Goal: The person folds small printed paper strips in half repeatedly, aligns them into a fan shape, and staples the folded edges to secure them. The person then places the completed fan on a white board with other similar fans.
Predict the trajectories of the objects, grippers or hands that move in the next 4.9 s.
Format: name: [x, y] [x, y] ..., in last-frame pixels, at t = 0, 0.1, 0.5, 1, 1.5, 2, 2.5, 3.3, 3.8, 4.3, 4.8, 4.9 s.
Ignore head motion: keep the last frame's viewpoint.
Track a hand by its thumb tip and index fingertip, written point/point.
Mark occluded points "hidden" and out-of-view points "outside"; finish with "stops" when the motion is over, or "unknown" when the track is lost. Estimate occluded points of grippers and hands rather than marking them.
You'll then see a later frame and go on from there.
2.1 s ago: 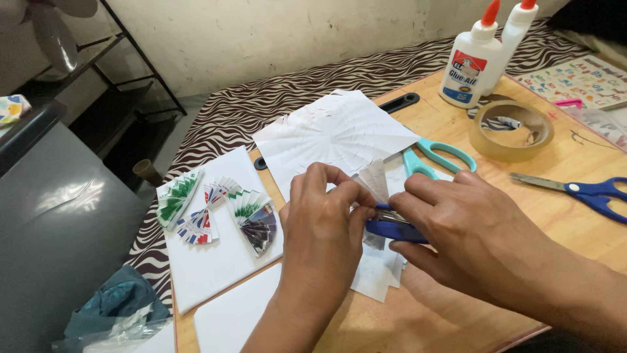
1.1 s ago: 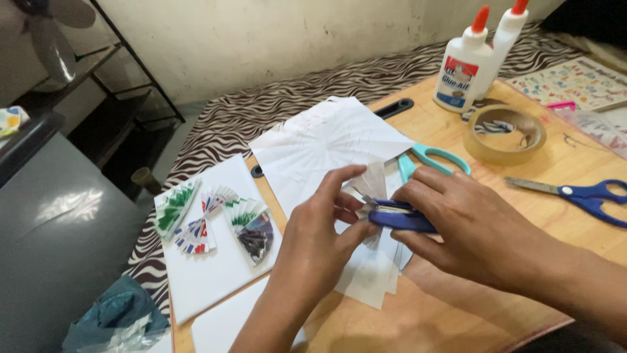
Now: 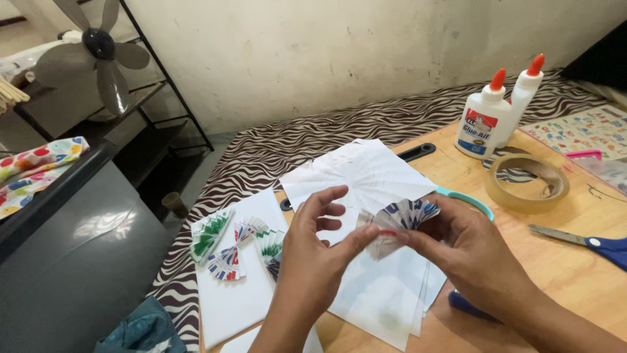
red and blue printed paper fan: [397, 224] [387, 230] [366, 240] [297, 284] [280, 332] [292, 344] [312, 328] [309, 300] [313, 282] [328, 282] stops
small white board: [245, 343] [245, 343] [245, 343] [245, 343] [245, 343] outside outside outside [332, 350] [343, 348] [349, 350] [348, 351]
left hand: [376, 229]/[345, 189] [379, 236]/[354, 201] [360, 228]/[354, 229] [292, 273]/[286, 274] [256, 326]/[240, 280] outside/[246, 313] outside/[267, 312] outside/[302, 312] [305, 305]/[299, 299] [310, 306]/[310, 297] [320, 314]/[303, 282] [318, 313]/[303, 281]
right hand: [399, 237]/[400, 222] [395, 242]/[388, 225] [387, 249]/[384, 234] [349, 283]/[349, 260] [321, 329]/[313, 301] outside/[331, 333] [347, 342]/[350, 323] [354, 322]/[357, 306] [354, 312]/[361, 297] [345, 321]/[319, 273] [340, 320]/[323, 271] [342, 314]/[326, 269]

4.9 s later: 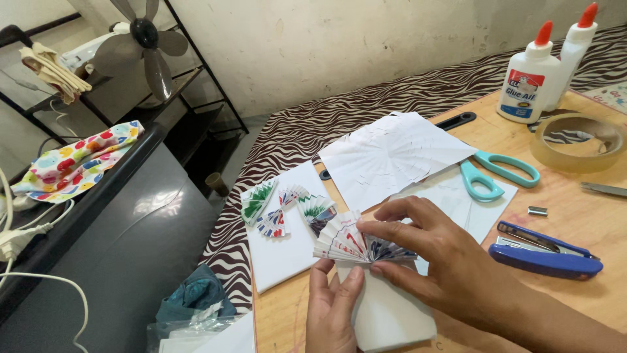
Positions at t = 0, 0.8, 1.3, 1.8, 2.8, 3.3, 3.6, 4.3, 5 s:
red and blue printed paper fan: [360, 243] [359, 238] [323, 185] [333, 133] [420, 102] [421, 115] [396, 169] [301, 191] [354, 145]
small white board: [385, 306] [375, 293] [340, 225] [351, 169] [436, 148] [430, 159] [400, 208] [308, 232] [362, 175]
left hand: [355, 272]/[339, 247] [350, 251]/[333, 238] [319, 199]/[303, 188] [331, 147]/[313, 139] [412, 116]/[398, 116] [413, 126]/[392, 125] [394, 169]/[363, 163] [293, 195]/[270, 187] [353, 150]/[327, 151]
right hand: [379, 268]/[363, 227] [383, 278]/[375, 241] [419, 238]/[418, 197] [471, 217]/[467, 192] [472, 174]/[463, 149] [479, 186]/[471, 174] [502, 183]/[499, 178] [414, 173]/[413, 159] [375, 155]/[375, 150]

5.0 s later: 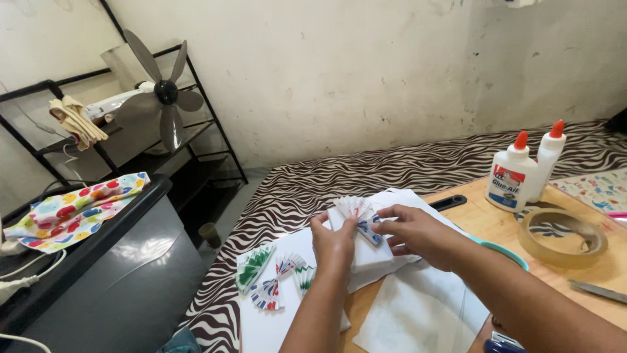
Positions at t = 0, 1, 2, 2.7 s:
blue stapler: [504, 341] [504, 341] [504, 341] outside
red and blue printed paper fan: [357, 216] [350, 224] [364, 227] [364, 227]
small white board: [362, 245] [356, 252] [367, 251] [366, 259]
left hand: [355, 219]/[330, 217] [355, 282]/[357, 276] [365, 278]/[363, 273] outside/[441, 343]
right hand: [376, 228]/[376, 220] [367, 241]/[357, 227] [416, 231]/[409, 205] outside/[514, 323]

